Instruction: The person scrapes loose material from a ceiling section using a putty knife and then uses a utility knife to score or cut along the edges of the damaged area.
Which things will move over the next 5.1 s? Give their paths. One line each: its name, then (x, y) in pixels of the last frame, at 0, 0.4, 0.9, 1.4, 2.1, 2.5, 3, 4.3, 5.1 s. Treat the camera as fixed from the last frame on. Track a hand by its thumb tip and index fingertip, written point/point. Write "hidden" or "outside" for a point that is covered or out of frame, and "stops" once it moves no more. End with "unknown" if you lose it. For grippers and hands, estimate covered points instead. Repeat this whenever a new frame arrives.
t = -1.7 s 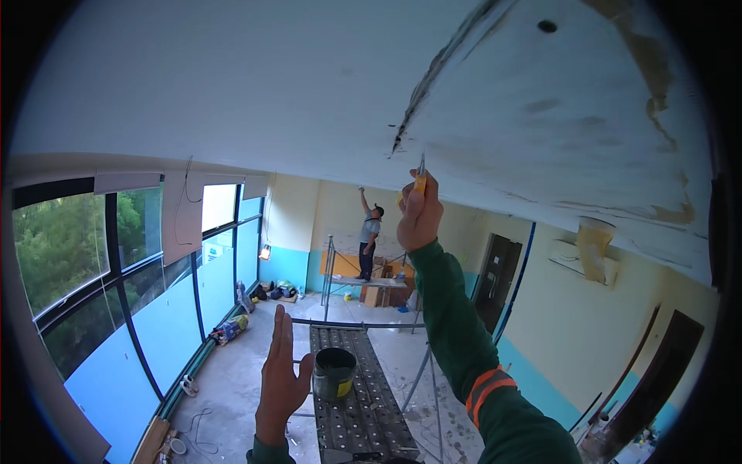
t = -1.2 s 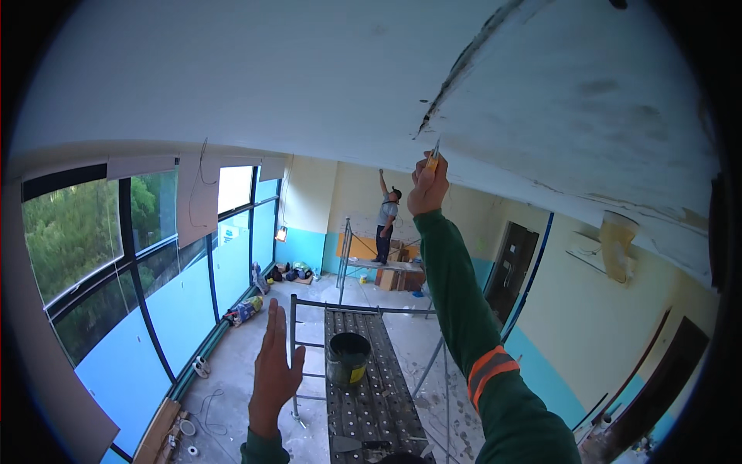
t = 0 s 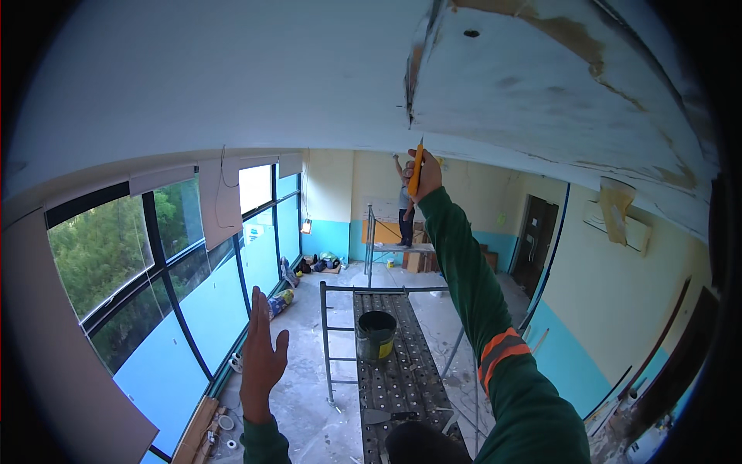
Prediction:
yellow utility knife: (416, 169) (418, 166) (419, 169) (424, 169) (439, 174) (450, 188) (470, 185) (498, 125) (450, 135)
right hand: (423, 150)/(412, 153) (423, 149)/(413, 154) (424, 147)/(413, 154) (428, 146)/(416, 153) (447, 142)/(426, 153) (470, 140)/(430, 153) (500, 172)/(472, 163) (497, 131)/(463, 106) (441, 143)/(434, 134)

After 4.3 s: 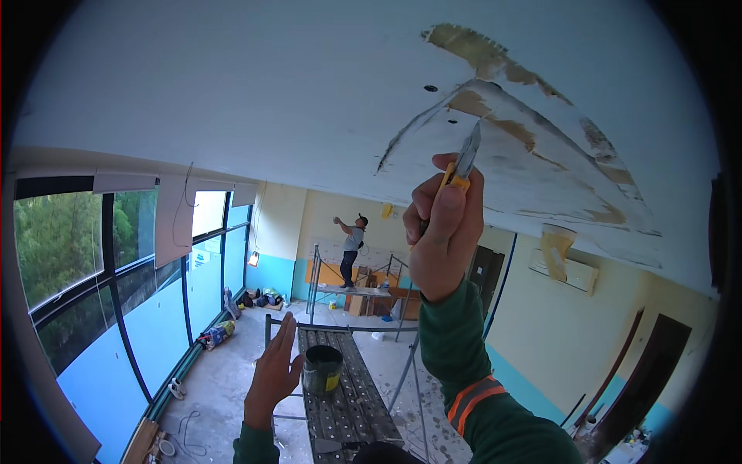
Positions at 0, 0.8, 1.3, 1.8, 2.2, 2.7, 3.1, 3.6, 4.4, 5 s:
yellow utility knife: (457, 181) (412, 185) (398, 194) (382, 245) (384, 210) (385, 196) (384, 195) (376, 199) (342, 211) (351, 170)
left hand: (300, 359)/(291, 319) (282, 363)/(271, 326) (269, 363)/(256, 326) (259, 382)/(249, 348) (253, 393)/(243, 360) (245, 390)/(235, 357) unknown
right hand: (456, 186)/(431, 164) (404, 191)/(398, 183) (394, 193)/(391, 188) (384, 237)/(384, 240) (380, 211)/(381, 202) (380, 196)/(384, 187) (380, 196)/(385, 185) (372, 237)/(375, 237) (340, 222)/(333, 190) (347, 181)/(337, 144)

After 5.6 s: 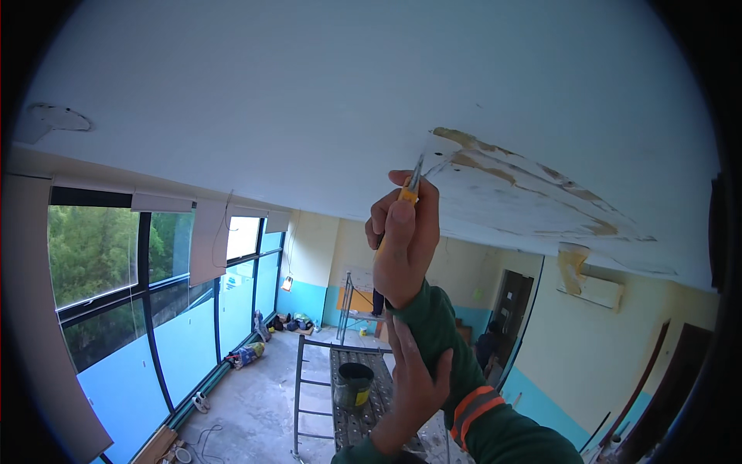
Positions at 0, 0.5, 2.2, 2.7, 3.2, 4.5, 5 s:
yellow utility knife: (407, 197) (413, 193) (409, 204) (390, 203) (351, 266) (375, 220) (369, 220)
left hand: (447, 352)/(394, 320) (449, 352)/(401, 313) (423, 215)/(403, 197) (410, 209)/(395, 200) (301, 340)/(281, 317) unknown
right hand: (407, 204)/(394, 180) (417, 198)/(391, 178) (379, 215)/(385, 203) (365, 214)/(370, 202) (359, 259)/(352, 257) (383, 204)/(380, 208) (375, 205)/(374, 208)

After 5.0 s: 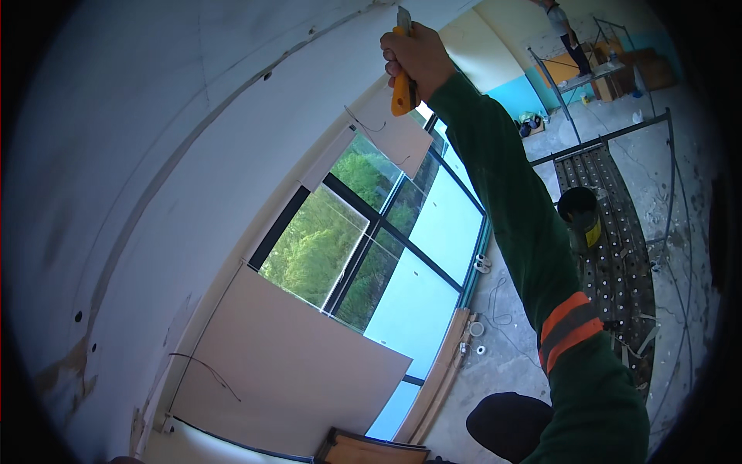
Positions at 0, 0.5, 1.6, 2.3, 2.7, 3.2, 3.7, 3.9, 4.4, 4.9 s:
yellow utility knife: (402, 65) (365, 97) (225, 250) (143, 371) (137, 430) (334, 188) (389, 64) (388, 63) (391, 74) (294, 154)
right hand: (382, 44)/(390, 45) (344, 75)/(352, 74) (203, 228)/(223, 220) (126, 357)/(143, 349) (120, 426)/(133, 412) (331, 147)/(335, 157) (392, 25)/(389, 33) (396, 19)/(390, 31) (369, 54)/(377, 55) (275, 137)/(290, 133)

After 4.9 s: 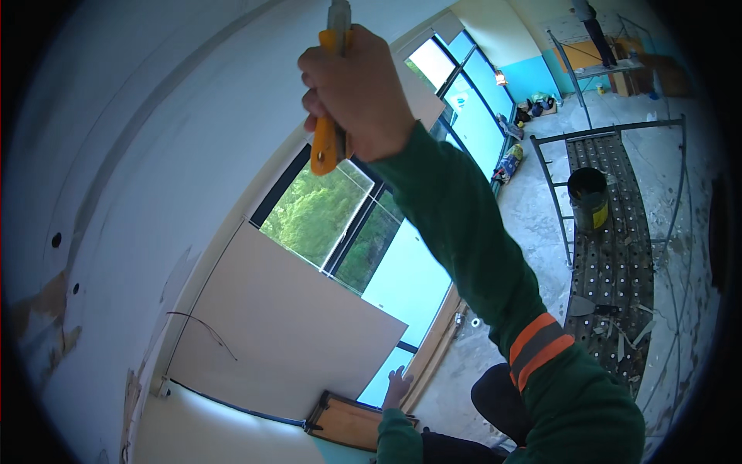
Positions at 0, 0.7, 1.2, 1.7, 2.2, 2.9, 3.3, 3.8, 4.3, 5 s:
yellow utility knife: (329, 84) (142, 356) (289, 427) (546, 343) (603, 372) (606, 356) stops
wide metal putty knife with black handle: (594, 309) (594, 309) (594, 309) (594, 309) (594, 309) (594, 309) (588, 319) (582, 325) (584, 341) outside
left hand: (414, 375)/(404, 364) (414, 382)/(406, 373) (426, 372)/(421, 363) (435, 360)/(431, 355) (438, 336)/(438, 332) (408, 308)/(406, 301) (436, 254)/(428, 234) (404, 259)/(401, 240) (422, 248)/(421, 234) (422, 243)/(412, 219)
right hand: (312, 65)/(326, 63) (154, 386)/(135, 352) (288, 429)/(280, 410) (545, 347)/(543, 340) (603, 371)/(606, 371) (610, 310)/(610, 304) (606, 317)/(609, 313) (604, 336)/(605, 330) (591, 344)/(596, 332) (613, 103)/(625, 66)

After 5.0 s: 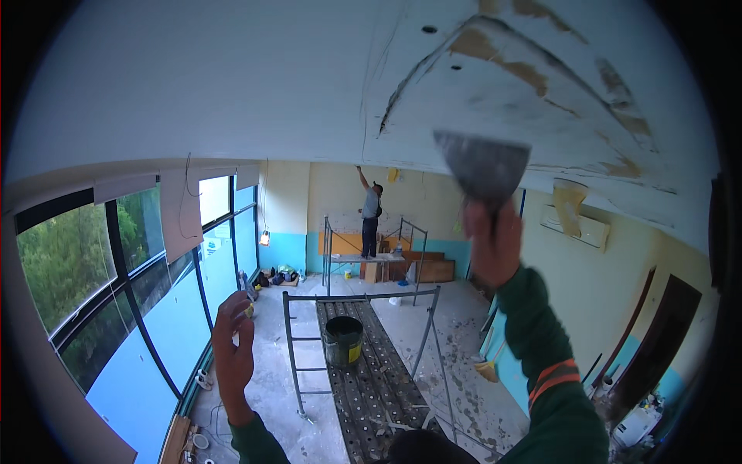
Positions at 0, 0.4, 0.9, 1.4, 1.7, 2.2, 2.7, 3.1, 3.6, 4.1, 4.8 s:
wide metal putty knife with black handle: (487, 180) (564, 96) (561, 94) (557, 86) (505, 94) (486, 84) (437, 99) (446, 99) (416, 115) (455, 97) (393, 126)
left hand: (247, 320)/(242, 293) (261, 318)/(254, 290) (246, 320)/(239, 294) (237, 315)/(231, 293) (254, 312)/(248, 288) (240, 316)/(232, 294) (263, 307)/(254, 284) (260, 314)/(251, 291) (257, 316)/(247, 295) (249, 323)/(239, 304) (252, 325)/(243, 308)
right hand: (467, 213)/(472, 205) (547, 132)/(557, 126) (549, 130)/(559, 115) (547, 126)/(549, 108) (510, 133)/(524, 127) (490, 125)/(500, 112) (433, 142)/(434, 133) (468, 128)/(477, 122) (398, 143)/(398, 143) (459, 124)/(470, 129) (370, 157)/(352, 168)

